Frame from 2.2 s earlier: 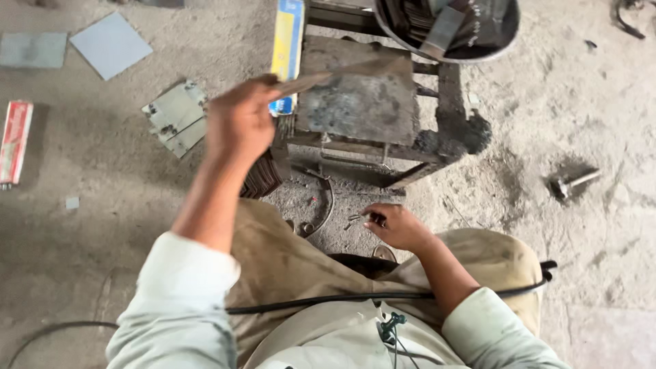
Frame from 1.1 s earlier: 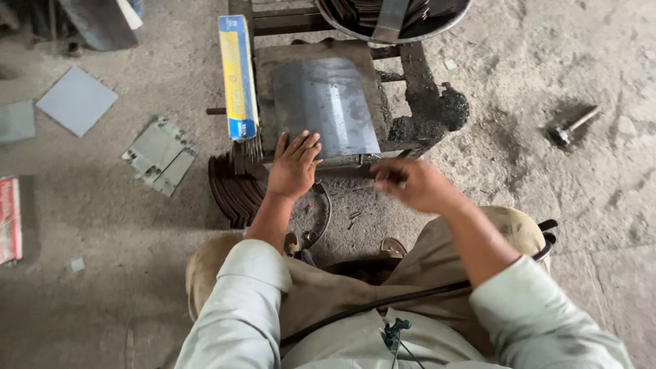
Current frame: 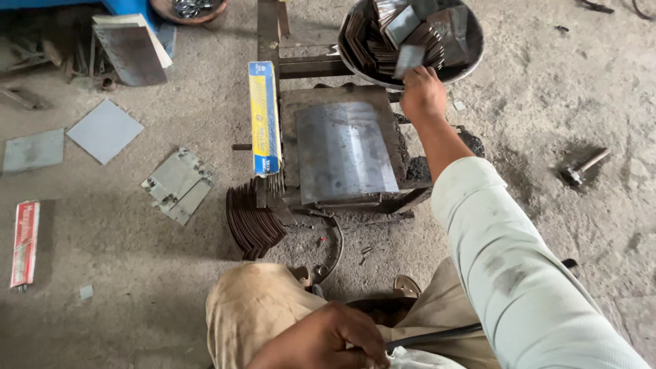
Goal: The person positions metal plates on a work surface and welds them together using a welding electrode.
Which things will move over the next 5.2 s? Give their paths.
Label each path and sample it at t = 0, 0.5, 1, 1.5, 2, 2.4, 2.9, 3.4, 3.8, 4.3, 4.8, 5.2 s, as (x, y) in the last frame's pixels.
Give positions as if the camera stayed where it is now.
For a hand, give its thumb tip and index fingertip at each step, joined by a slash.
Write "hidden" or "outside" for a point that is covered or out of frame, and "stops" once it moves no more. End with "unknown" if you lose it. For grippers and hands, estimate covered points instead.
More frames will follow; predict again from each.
rusty bent metal strip: (409, 62) (417, 171) (468, 192) (436, 201) (396, 202) (355, 200) (348, 191) (346, 195) stops
black welding electrode holder with rod and cable: (569, 265) (569, 265) (569, 265) (569, 265) (569, 265) (574, 271) (577, 274) (619, 227) (553, 185) (455, 188) (462, 197) (449, 201)
right hand: (410, 83)/(407, 78) (452, 163)/(449, 161) (500, 190)/(500, 185) (474, 213)/(474, 209) (434, 239)/(426, 224) (545, 253)/(565, 230) (573, 271)/(550, 275) (621, 209)/(611, 209) (581, 170)/(566, 175) (442, 210)/(464, 173) (443, 217)/(466, 187) (433, 221)/(454, 196)

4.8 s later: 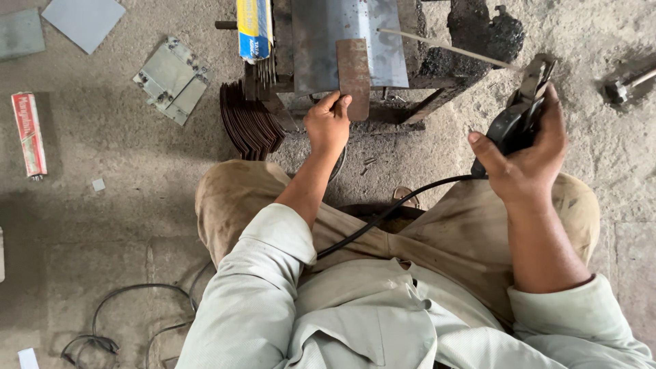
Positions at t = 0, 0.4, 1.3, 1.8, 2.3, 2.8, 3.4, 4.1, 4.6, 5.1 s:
black welding electrode holder with rod and cable: (518, 118) (495, 119) (492, 119) (493, 118) (476, 121) (468, 126) (469, 126) (476, 121) (480, 121) (472, 123)
right hand: (475, 131)/(524, 94) (459, 133)/(501, 103) (456, 133)/(495, 104) (457, 132)/(500, 98) (445, 138)/(500, 93) (437, 144)/(488, 93) (438, 144)/(486, 93) (439, 138)/(488, 95) (442, 135)/(489, 97) (440, 139)/(490, 89)

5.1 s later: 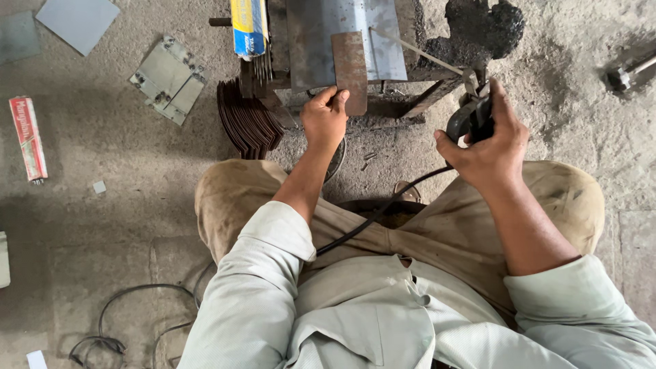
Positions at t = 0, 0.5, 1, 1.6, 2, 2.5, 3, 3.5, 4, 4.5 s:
black welding electrode holder with rod and cable: (473, 115) (494, 104) (508, 102) (539, 87) (552, 90) (484, 110) (482, 107) (487, 107) (493, 105) (496, 107)
right hand: (442, 130)/(494, 78) (462, 119)/(505, 82) (471, 119)/(538, 71) (500, 109)/(579, 55) (506, 107)/(571, 69) (449, 124)/(482, 100) (447, 119)/(480, 100) (452, 120)/(481, 97) (460, 120)/(488, 94) (468, 115)/(493, 88)

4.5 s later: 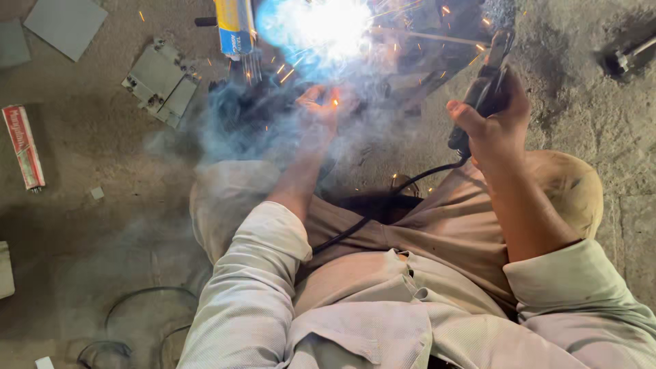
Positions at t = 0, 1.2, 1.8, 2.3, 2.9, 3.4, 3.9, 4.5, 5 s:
rusty bent metal strip: hidden hidden (343, 64) (358, 49) (385, 34) (384, 38) (391, 30) hidden hidden
black welding electrode holder with rod and cable: (482, 94) (483, 90) (491, 83) (442, 136) (343, 185) (337, 182) (331, 181) (329, 175) (332, 172)
left hand: (336, 91)/(326, 88) (333, 85)/(324, 82) (334, 85)/(327, 84) (353, 88)/(336, 98) (373, 79)/(377, 90) (375, 78)/(384, 84) (381, 76)/(390, 87) (402, 85)/(401, 83) (403, 81)/(404, 67)
right hand: (455, 105)/(478, 76) (453, 106)/(477, 87) (462, 94)/(501, 64) (421, 158)/(456, 103) (343, 206)/(338, 156) (339, 203)/(335, 154) (336, 203)/(327, 156) (340, 197)/(318, 154) (335, 193)/(326, 149)

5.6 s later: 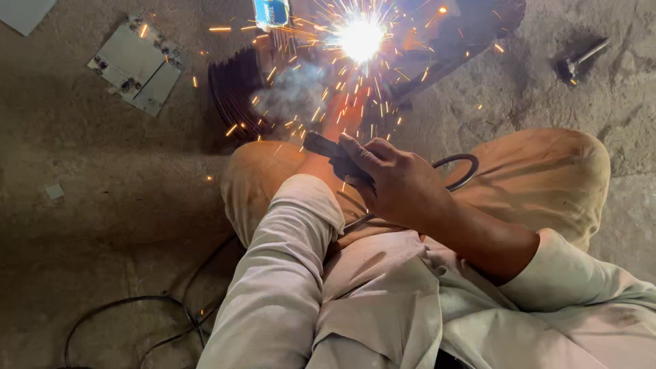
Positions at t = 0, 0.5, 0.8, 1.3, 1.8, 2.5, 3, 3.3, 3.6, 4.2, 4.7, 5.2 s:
rusty bent metal strip: hidden (375, 45) (373, 47) (373, 49) (373, 52) (378, 51) (372, 53) (366, 63) (360, 73) (347, 92) stops
black welding electrode holder with rod and cable: (346, 161) (347, 161) (346, 161) (348, 157) (348, 163) (351, 157) (347, 161) (350, 157) (349, 156) (444, 105) (466, 132) (457, 139)
left hand: (368, 87)/(356, 80) (367, 90)/(358, 115) (366, 91)/(359, 116) (368, 92)/(356, 102) (368, 94)/(359, 117) (371, 90)/(358, 115) (367, 94)/(350, 122) (366, 96)/(358, 118) (364, 97)/(355, 107) (358, 168)/(349, 151) (340, 184)/(333, 135) (331, 182)/(320, 135)
right hand: (352, 179)/(342, 137) (352, 183)/(342, 138) (349, 181)/(342, 136) (351, 179)/(343, 134) (353, 186)/(343, 140) (357, 178)/(349, 132) (351, 183)/(344, 136) (352, 180)/(347, 132) (353, 180)/(347, 133) (436, 120)/(445, 85) (451, 144)/(462, 128) (443, 148)/(451, 128)

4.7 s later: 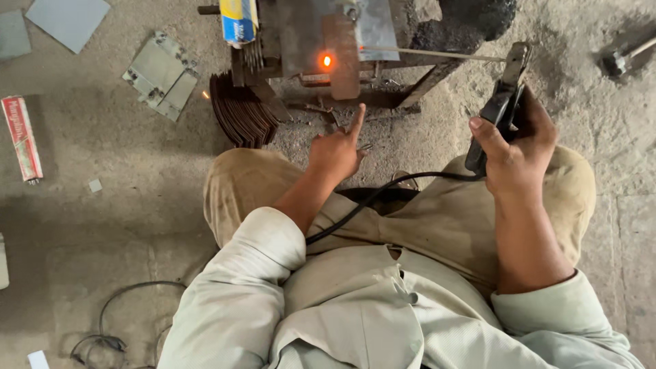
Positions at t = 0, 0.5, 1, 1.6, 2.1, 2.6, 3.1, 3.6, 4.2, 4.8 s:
black welding electrode holder with rod and cable: (499, 108) (489, 116) (488, 116) (487, 115) (485, 114) (480, 114) (474, 115) stops
left hand: (367, 156)/(361, 105) (358, 154)/(348, 104) (358, 154)/(344, 104) stops
right hand: (476, 122)/(497, 103) (467, 126)/(487, 102) (468, 125)/(483, 112) (471, 127)/(477, 119) (469, 124)/(477, 124) (460, 123)/(474, 116) (455, 126)/(468, 113) (456, 127)/(467, 110) (456, 128)/(465, 122) (452, 126)/(467, 108)

